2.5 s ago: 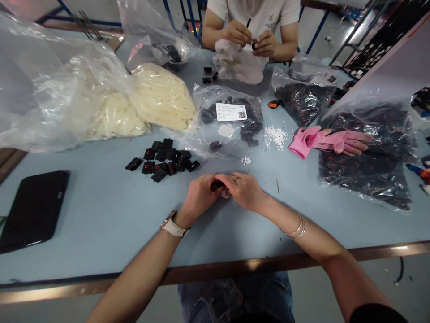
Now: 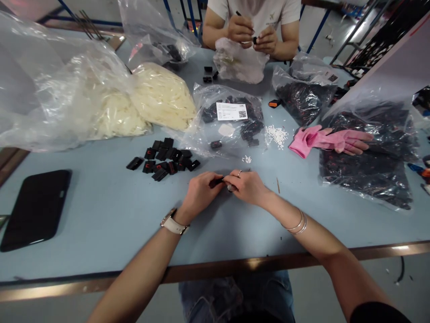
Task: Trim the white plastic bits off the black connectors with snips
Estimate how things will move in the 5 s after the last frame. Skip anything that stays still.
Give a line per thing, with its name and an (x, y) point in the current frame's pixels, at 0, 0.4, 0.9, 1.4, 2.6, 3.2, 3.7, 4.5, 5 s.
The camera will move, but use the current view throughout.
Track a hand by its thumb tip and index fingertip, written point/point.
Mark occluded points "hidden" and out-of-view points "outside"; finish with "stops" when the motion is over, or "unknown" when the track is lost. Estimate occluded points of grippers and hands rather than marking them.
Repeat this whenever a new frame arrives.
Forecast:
small metal snips: (230, 186) (245, 177) (244, 179) (241, 180) (242, 179) (241, 179) (243, 173) (261, 151) (252, 133)
left hand: (222, 182)/(223, 182) (224, 182)/(223, 181) (225, 182)/(223, 181) (225, 182)/(223, 181) (225, 181)/(223, 181) (226, 182)/(224, 182) (225, 182)/(224, 182) (203, 170)/(203, 168) (203, 170)/(202, 166)
right hand: (228, 184)/(223, 182) (234, 169)/(226, 170) (245, 168)/(235, 180) (239, 170)/(231, 181) (241, 169)/(234, 180) (236, 169)/(232, 181) (240, 161)/(235, 176) (258, 150)/(251, 149) (251, 142)/(247, 129)

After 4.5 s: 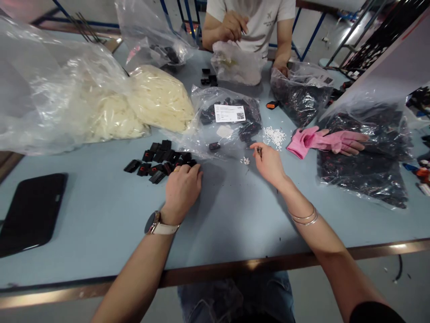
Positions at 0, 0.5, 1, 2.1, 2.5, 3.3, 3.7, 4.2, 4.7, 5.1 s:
small metal snips: (259, 153) (250, 135) hidden (265, 167) (260, 171) (251, 173) (239, 184) (237, 185) (234, 194) (260, 167)
black plastic connector: hidden hidden hidden (219, 177) (213, 182) (218, 185) stops
handful of black connectors: (247, 135) (245, 133) hidden (228, 156) stops
left hand: (202, 172)/(201, 170) (201, 171)/(200, 168) (202, 172)/(202, 168) (220, 180)/(220, 176) (218, 183)/(221, 178) (225, 187)/(222, 186) stops
right hand: (256, 152)/(249, 151) (249, 144)/(245, 131) unknown

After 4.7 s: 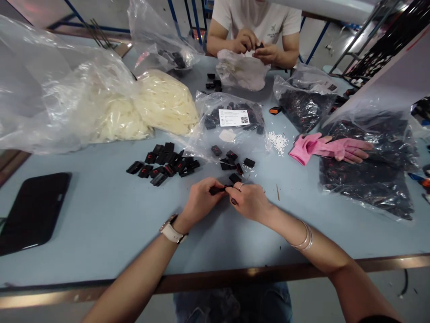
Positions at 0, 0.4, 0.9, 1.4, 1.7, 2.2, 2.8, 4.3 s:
small metal snips: (234, 199) (261, 172) (243, 184) (239, 187) (238, 188) (235, 197) (249, 182) (241, 188)
right hand: (231, 195)/(226, 192) (259, 174)/(257, 177) (233, 187)/(231, 187) (229, 188)/(227, 189) (228, 189)/(227, 189) (233, 193)/(228, 194) (237, 176)/(229, 180) (232, 181)/(231, 191)

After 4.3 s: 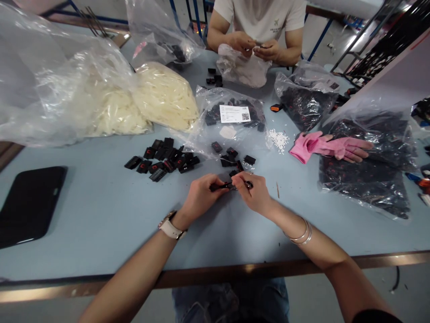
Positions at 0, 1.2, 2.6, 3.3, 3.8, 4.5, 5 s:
small metal snips: (242, 185) (241, 184) (262, 167) (236, 188) (265, 164) (257, 168) (256, 168)
black plastic connector: (220, 187) (220, 186) (220, 187) (195, 170) stops
black plastic connector: (233, 173) (233, 173) (233, 173) (230, 175) (230, 179) (222, 188) (220, 185)
left hand: (225, 187)/(221, 189) (225, 188)/(221, 189) (222, 185)/(225, 181) (225, 184)/(222, 180) (228, 185)/(231, 184) (226, 190)/(229, 182) (225, 187)/(224, 185)
right hand: (233, 177)/(231, 188) (234, 175)/(235, 187) (256, 155)/(254, 171) (233, 188)/(230, 189) (262, 165)/(258, 166) (253, 169)/(250, 170) (250, 173)/(247, 172)

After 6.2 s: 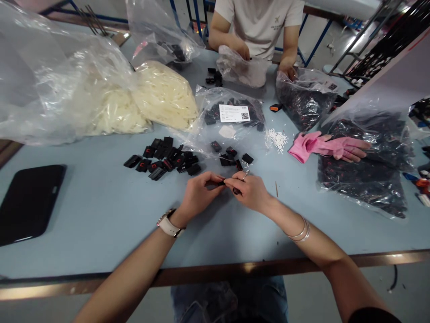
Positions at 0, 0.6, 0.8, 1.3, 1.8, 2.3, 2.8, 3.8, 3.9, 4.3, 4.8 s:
small metal snips: (236, 190) (256, 168) (253, 169) (243, 180) (236, 188) (234, 192) (247, 181) (242, 186) (241, 186) (240, 186) (243, 184)
right hand: (232, 186)/(222, 184) (249, 168)/(246, 170) (249, 171)/(249, 173) (235, 180)/(232, 182) (231, 186)/(228, 187) (232, 186)/(229, 188) (246, 170)/(235, 179) (237, 176)/(232, 187) (236, 176)/(232, 188) (235, 177)/(232, 189) (239, 173)/(234, 186)

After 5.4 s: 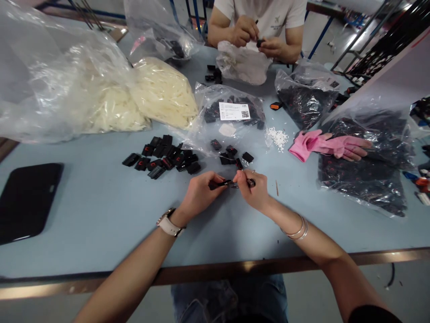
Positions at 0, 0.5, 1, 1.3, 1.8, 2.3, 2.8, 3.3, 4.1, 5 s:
small metal snips: (243, 183) (251, 178) (249, 166) (248, 169) (257, 164) (250, 168) (246, 172) (243, 178) (237, 183) (239, 181)
black plastic connector: (220, 184) (220, 184) (213, 178) (209, 174) (202, 168) stops
black plastic connector: (239, 163) (239, 163) (238, 163) (238, 164) (227, 182) (227, 183) (227, 183) (221, 184) stops
left hand: (225, 185)/(221, 185) (225, 185)/(221, 185) (206, 170)/(208, 171) (215, 174)/(219, 169) (224, 184)/(229, 180) (225, 185)/(229, 181) (225, 185)/(229, 181) (227, 185)/(225, 184) stops
right hand: (237, 173)/(235, 185) (248, 163)/(243, 180) (241, 163)/(243, 165) (240, 169)/(241, 171) (251, 163)/(247, 163) (252, 170)/(245, 170) (247, 171)/(244, 172) (232, 181)/(230, 184) (232, 184)/(228, 185) (229, 183)/(228, 183)

